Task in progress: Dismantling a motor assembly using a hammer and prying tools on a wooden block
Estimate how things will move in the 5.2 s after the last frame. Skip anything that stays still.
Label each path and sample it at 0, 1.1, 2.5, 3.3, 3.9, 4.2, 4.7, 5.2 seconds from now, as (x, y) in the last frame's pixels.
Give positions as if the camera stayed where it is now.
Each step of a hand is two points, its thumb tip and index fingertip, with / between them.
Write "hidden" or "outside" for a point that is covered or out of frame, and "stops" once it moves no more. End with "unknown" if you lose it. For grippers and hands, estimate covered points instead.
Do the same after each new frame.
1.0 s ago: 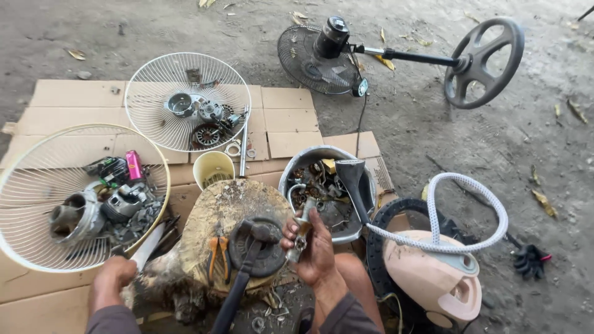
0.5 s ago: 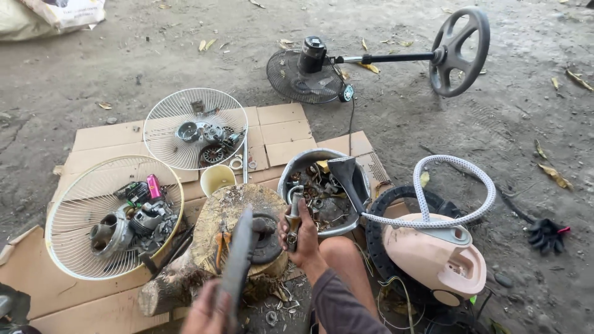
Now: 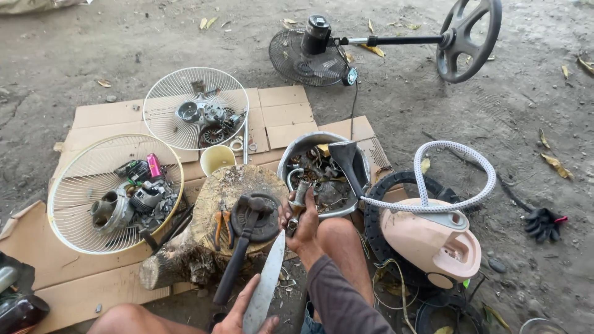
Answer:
large steel knife: (265, 283) (279, 277) (284, 253) (291, 253) stops
small metal motor shaft part: (296, 207) (296, 206) (298, 194) (314, 196) (312, 201) stops
left hand: (270, 319)/(253, 278) (275, 321)/(271, 271) (284, 291)/(278, 252) (289, 288)/(289, 253) (286, 283)/(280, 248) stops
right hand: (314, 191)/(292, 199) (312, 190)/(290, 200) (315, 185)/(293, 190) (330, 189)/(308, 200) (331, 194)/(312, 194) (332, 194)/(312, 193) (332, 194)/(309, 193) (330, 191)/(305, 194)

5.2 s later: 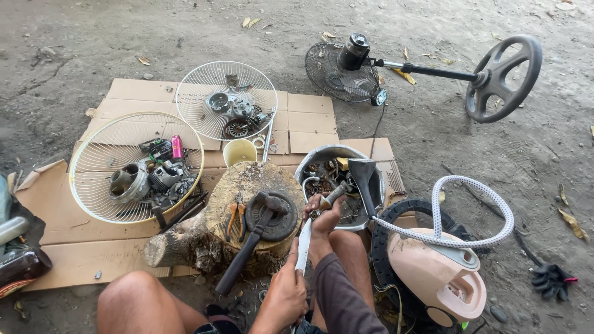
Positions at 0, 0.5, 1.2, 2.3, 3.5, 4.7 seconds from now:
large steel knife: (303, 250) (300, 253) (300, 258) (297, 261) (290, 259) (297, 261)
small metal motor shaft part: (327, 201) (328, 203) (320, 208) (312, 208) stops
left hand: (297, 276)/(294, 242) (294, 277)/(294, 241) (302, 263)/(301, 282) (293, 257)/(296, 242) (293, 252)/(290, 241) (297, 251)/(296, 242)
right hand: (347, 198)/(324, 196) (347, 199)/(326, 196) (339, 199)/(320, 199) (333, 199)/(310, 202) (329, 196)/(307, 204) (328, 198)/(311, 202)

